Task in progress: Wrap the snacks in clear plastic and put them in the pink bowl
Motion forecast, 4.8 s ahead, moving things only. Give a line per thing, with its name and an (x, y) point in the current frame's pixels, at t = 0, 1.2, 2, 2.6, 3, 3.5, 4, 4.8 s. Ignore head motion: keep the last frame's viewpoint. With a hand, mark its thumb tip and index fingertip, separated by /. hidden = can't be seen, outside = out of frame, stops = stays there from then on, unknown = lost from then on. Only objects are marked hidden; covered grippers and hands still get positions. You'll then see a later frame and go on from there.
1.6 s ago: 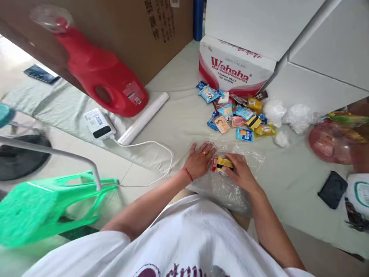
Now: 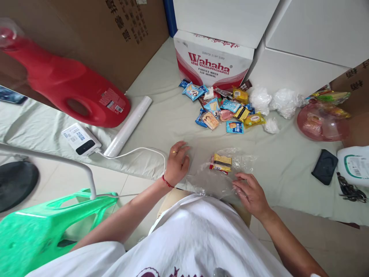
clear plastic wrap sheet: (219, 171) (222, 160) (223, 161) (219, 157) (217, 157) (217, 156) (215, 155) (222, 161)
left hand: (185, 155)/(191, 149) (187, 157)/(200, 150) (205, 176)/(214, 160) (203, 168)/(197, 162) (190, 162)/(194, 156) (196, 152)/(193, 160) (188, 157)/(188, 161) (216, 202)/(222, 203)
right hand: (238, 187)/(231, 183) (233, 154)/(232, 159) (233, 155)/(232, 159) (234, 153)/(238, 161) (234, 152)/(239, 160) (237, 152)/(241, 160) (228, 147)/(226, 148) (221, 156)/(222, 156)

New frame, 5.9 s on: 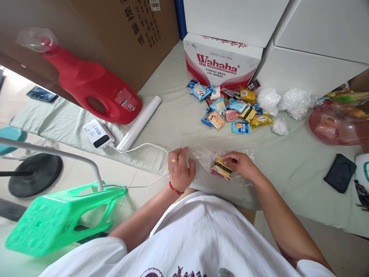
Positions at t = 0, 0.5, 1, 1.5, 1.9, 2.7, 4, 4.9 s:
yellow and red snack packet: (223, 168) (226, 170) (226, 171) (221, 172) (218, 170) (218, 171) (223, 170) (228, 174)
clear plastic wrap sheet: (221, 165) (225, 169) (224, 170) (214, 166) (217, 175) (209, 175) (234, 176) (234, 181)
left hand: (189, 159)/(189, 149) (219, 172)/(222, 166) (223, 172)/(220, 173) (217, 169)/(217, 173) (213, 161)/(216, 150) (203, 152)/(198, 154) (227, 176)/(220, 169) (228, 177)/(228, 170)
right hand: (224, 162)/(221, 161) (229, 161)/(225, 160) (230, 152)/(232, 153) (225, 178)/(223, 182) (225, 178)/(223, 181) (225, 180)/(218, 180) (241, 170)/(243, 160) (241, 182)/(240, 177)

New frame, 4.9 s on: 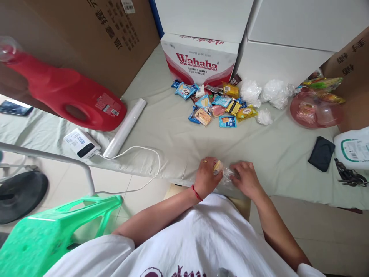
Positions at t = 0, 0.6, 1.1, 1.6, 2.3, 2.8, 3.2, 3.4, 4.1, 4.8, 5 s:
yellow and red snack packet: (217, 167) (226, 168) (277, 134) (314, 111) (319, 114) stops
clear plastic wrap sheet: (224, 173) (228, 167) (278, 134) (314, 111) (319, 114) stops
clear plastic wrap sheet: (265, 116) (265, 116) (265, 116) (265, 116) (255, 130) (227, 153) (221, 161) (222, 157) (223, 160) (226, 156) (220, 152)
left hand: (219, 170)/(218, 163) (224, 182)/(233, 162) (188, 163)/(192, 161) (191, 164)/(195, 161) (197, 160)/(200, 161) (221, 154)/(219, 153) (218, 153)/(214, 155) (217, 150)/(209, 154) (207, 152)/(204, 151) (228, 172)/(223, 162) (228, 166)/(224, 165)
right hand: (232, 174)/(231, 169) (230, 165)/(229, 169) unknown

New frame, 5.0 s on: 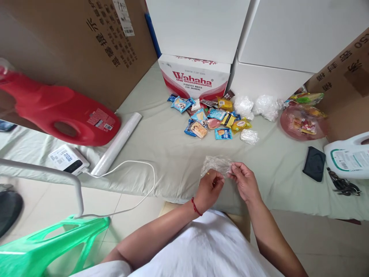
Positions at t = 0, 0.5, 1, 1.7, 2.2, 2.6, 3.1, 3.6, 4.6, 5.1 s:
clear plastic wrap sheet: (217, 166) (211, 166) (210, 165) (209, 166) (201, 166) (204, 164) (220, 178) (224, 172) (215, 174) (238, 180)
left hand: (225, 181)/(222, 180) (211, 169)/(208, 173) (180, 168)/(175, 169) (213, 181)/(210, 183) (224, 175)/(217, 180) (224, 175)/(216, 180) (221, 173)/(214, 178) (198, 172)/(195, 174) unknown
right hand: (234, 165)/(231, 166) (224, 175)/(224, 178) (243, 174)/(244, 177) (233, 176)/(231, 179) (231, 192)/(229, 197) (227, 176)/(227, 179) (229, 174)/(228, 175) (246, 177)/(248, 167) (222, 163)/(222, 164) (235, 160)/(235, 161)

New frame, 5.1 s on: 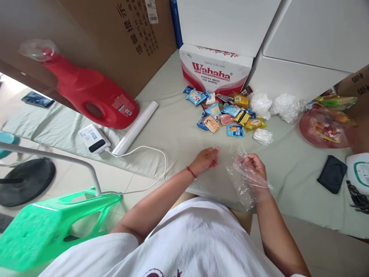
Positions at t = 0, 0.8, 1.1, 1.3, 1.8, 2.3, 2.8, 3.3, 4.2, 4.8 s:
clear plastic wrap sheet: (245, 178) (228, 161) (227, 159) (220, 153) (218, 150) (225, 164) (233, 174) (240, 174) (253, 176) (217, 156)
left hand: (221, 148)/(217, 157) (201, 150)/(198, 152) (201, 151)/(197, 155) (201, 150)/(197, 156) (199, 151)/(197, 155) (190, 151)/(188, 149) (227, 160)/(225, 161) (242, 150)/(234, 139) (248, 166)/(260, 163) (190, 137)/(185, 143)
right hand: (246, 158)/(245, 160) (251, 156)/(251, 158) (253, 150)/(253, 147) (228, 161)/(234, 144) (224, 152)/(225, 149) (222, 187)/(218, 193) (223, 192)/(217, 195) (231, 191)/(227, 197) (242, 196)/(239, 200) (235, 170)/(234, 175)

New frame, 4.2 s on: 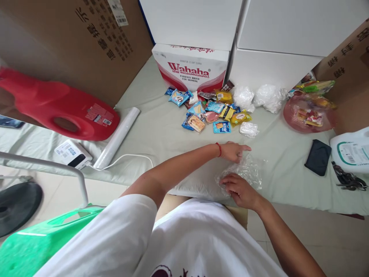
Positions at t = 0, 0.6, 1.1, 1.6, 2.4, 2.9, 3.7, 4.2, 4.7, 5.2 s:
clear plastic wrap sheet: (241, 171) (202, 155) (200, 167) (194, 169) (202, 164) stops
beige cracker packet: (197, 123) (197, 123) (197, 123) (197, 123) (197, 123) (197, 123) (197, 123) (197, 123) (207, 117) (203, 170)
left hand: (236, 161)/(248, 156) (175, 139)/(170, 147) (170, 157)/(172, 173) (164, 169)/(168, 183) (191, 151)/(191, 142) (186, 150)/(185, 139) unknown
right hand: (233, 191)/(230, 197) (223, 167)/(222, 172) (232, 196)/(223, 192) (190, 147)/(189, 140) (216, 165)/(215, 152) (226, 205)/(217, 199) (233, 180)/(233, 173) (227, 157)/(225, 153) (209, 121)/(212, 116) (208, 162)/(209, 155)

